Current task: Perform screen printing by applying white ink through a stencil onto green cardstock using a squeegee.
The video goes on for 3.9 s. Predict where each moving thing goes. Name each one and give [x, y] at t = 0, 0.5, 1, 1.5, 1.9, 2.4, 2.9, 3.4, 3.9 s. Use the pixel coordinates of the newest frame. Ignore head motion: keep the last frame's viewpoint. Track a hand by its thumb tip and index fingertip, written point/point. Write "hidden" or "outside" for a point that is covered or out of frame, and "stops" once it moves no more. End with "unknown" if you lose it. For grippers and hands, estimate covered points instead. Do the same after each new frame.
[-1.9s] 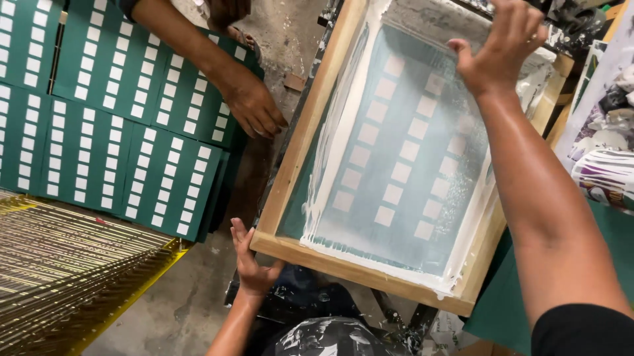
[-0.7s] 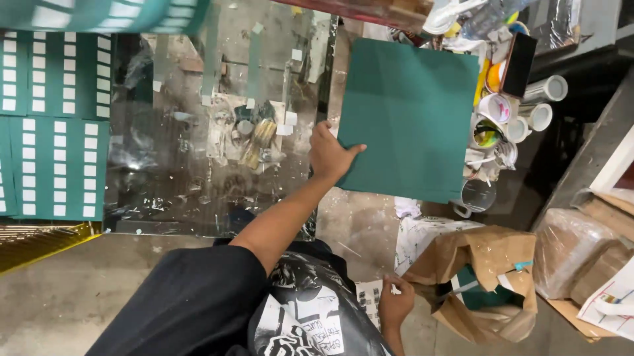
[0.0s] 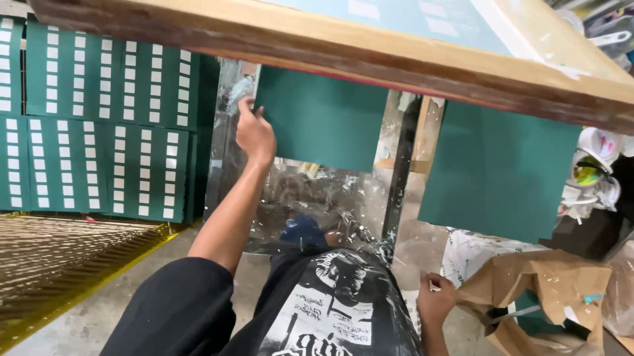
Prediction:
wooden screen printing frame: [367, 35] [367, 35] [367, 35] [367, 35] outside outside outside outside [329, 4]
ink-covered squeegee: hidden hidden hidden hidden hidden outside outside outside [282, 45]
green cardstock sheet: [319, 119] [314, 112] [308, 104] [301, 95] stops
left hand: [260, 110]/[254, 103] [350, 133]/[347, 117] [374, 158]/[373, 127] [273, 76]/[270, 56] [173, 44]/outside [246, 109]/[196, 83] [243, 112]/[203, 88] [244, 115]/[206, 93] [264, 112]/[212, 90]
right hand: [424, 274]/[429, 277] [413, 324]/[416, 331] [424, 344]/[427, 352] [464, 297]/[471, 300] [618, 36]/[621, 28] outside outside [337, 46]/[331, 33] [329, 98]/[333, 78]

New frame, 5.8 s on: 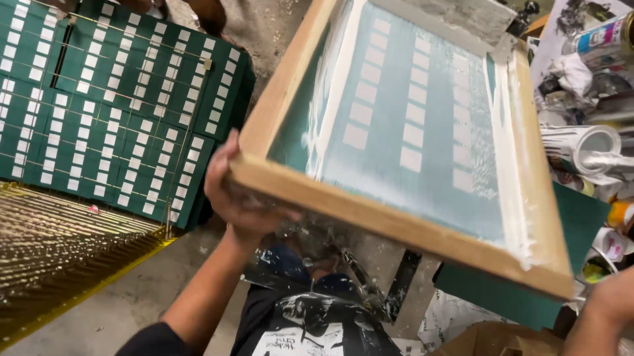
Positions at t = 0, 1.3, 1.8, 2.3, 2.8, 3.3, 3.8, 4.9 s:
wooden screen printing frame: [411, 124] [389, 191] [389, 191] [389, 191] [389, 191] [389, 191] [438, 117] [394, 97]
ink-covered squeegee: [451, 18] hidden hidden hidden hidden hidden hidden outside
green cardstock sheet: [515, 292] [504, 269] [367, 212] [337, 200] [311, 190] [317, 152] stops
left hand: [304, 223]/[226, 165] [427, 252]/[424, 247] [305, 188]/[310, 175] [345, 201]/[343, 184] [379, 234]/[380, 196] [376, 177]/[357, 127] [305, 170]/[236, 95] [291, 198]/[268, 170]
right hand: [614, 292]/[616, 295] outside [504, 303]/[525, 306] outside outside outside [604, 144]/[605, 125] [451, 39]/[444, 26]

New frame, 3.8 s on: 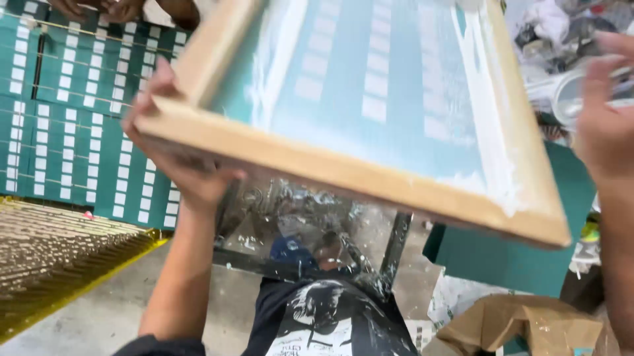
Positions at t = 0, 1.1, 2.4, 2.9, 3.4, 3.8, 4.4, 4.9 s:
wooden screen printing frame: [367, 94] [359, 69] [368, 90] [369, 66] [360, 67] [324, 55] [522, 111] [522, 111]
ink-covered squeegee: hidden outside [375, 134] [418, 9] outside outside stops
green cardstock sheet: [510, 257] [510, 257] [510, 257] [510, 257] [510, 257] [510, 257] [513, 213] [451, 204]
left hand: [253, 171]/[146, 99] [268, 194]/[237, 169] [271, 187]/[241, 164] [268, 194]/[237, 173] [276, 196]/[240, 175] [261, 195]/[172, 143] [460, 218]/[423, 190] [387, 215]/[373, 208]
right hand: [597, 89]/[597, 66] outside [359, 139]/[370, 124] [405, 20]/outside outside [606, 134]/[608, 138] [457, 333]/[466, 336] [450, 330]/[457, 330]

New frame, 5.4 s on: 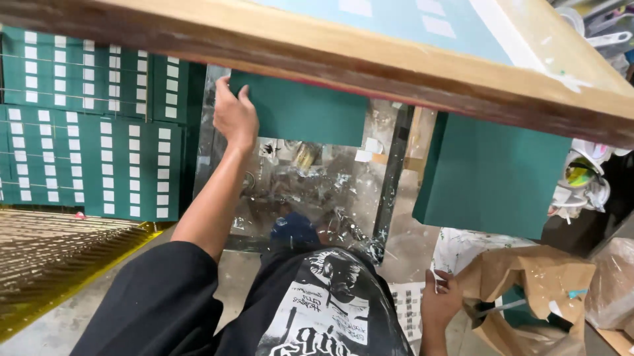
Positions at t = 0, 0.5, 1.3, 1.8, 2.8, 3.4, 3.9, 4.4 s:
wooden screen printing frame: [367, 44] [367, 44] [367, 44] outside [335, 9] [339, 14] [347, 11] [355, 17]
ink-covered squeegee: outside outside outside outside outside [340, 72] [322, 60] outside
green cardstock sheet: [302, 111] [300, 95] [296, 71] stops
left hand: [245, 89]/[234, 83] [354, 132]/[347, 105] [310, 76]/[282, 30] [187, 41]/outside [238, 117]/[198, 91] [250, 115]/[196, 86] [254, 116]/[205, 95] [250, 128]/[206, 107]
right hand: [429, 272]/[436, 272] [419, 312]/[430, 316] [448, 270]/[462, 270] outside outside [353, 91]/[342, 72] [323, 83]/[332, 64] outside

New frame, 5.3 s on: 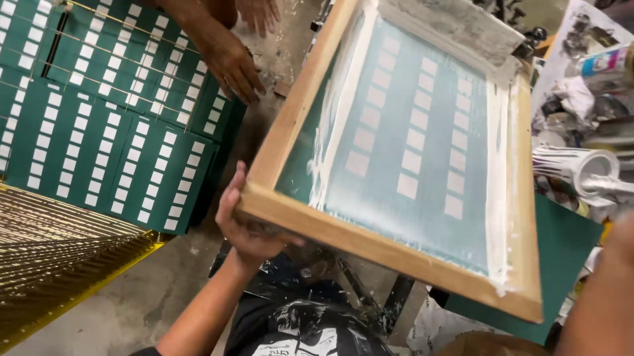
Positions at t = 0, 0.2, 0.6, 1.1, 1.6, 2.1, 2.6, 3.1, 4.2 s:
wooden screen printing frame: [411, 143] [431, 116] [492, 115] [492, 115] [492, 115] [492, 115] [492, 115] [492, 115] [393, 134]
green cardstock sheet: [560, 257] [560, 257] [560, 257] [511, 316] [499, 337] [351, 224] hidden hidden hidden
left hand: [305, 246]/[234, 195] [320, 201]/[216, 124] [442, 255]/[413, 214] [417, 265]/[403, 260] [420, 278]/[414, 278] [280, 172]/[280, 169] [360, 216]/[359, 193] [375, 225]/[382, 197] [304, 223]/[225, 157]

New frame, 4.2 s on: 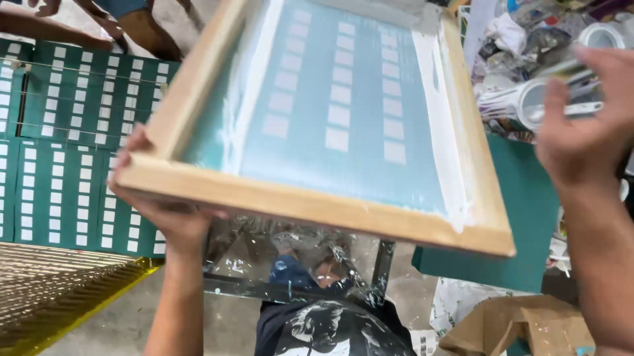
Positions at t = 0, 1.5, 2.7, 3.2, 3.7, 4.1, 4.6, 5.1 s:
wooden screen printing frame: [332, 114] [327, 101] [324, 80] [313, 79] [253, 99] [442, 190] stops
ink-covered squeegee: [381, 10] [342, 168] [380, 31] [377, 14] outside outside hidden hidden
green cardstock sheet: [515, 218] [515, 218] [515, 218] [515, 218] [515, 218] [515, 218] [487, 229] [370, 209]
left hand: [234, 210]/[127, 157] [257, 202]/[215, 181] [258, 209]/[222, 195] [257, 205]/[219, 189] [220, 189]/[94, 146] [362, 211]/[307, 179] [422, 232]/[408, 219] [310, 177]/[307, 173]
right hand: [522, 70]/[536, 45] [346, 174]/[338, 160] [367, 39]/[372, 15] [360, 23]/outside unknown

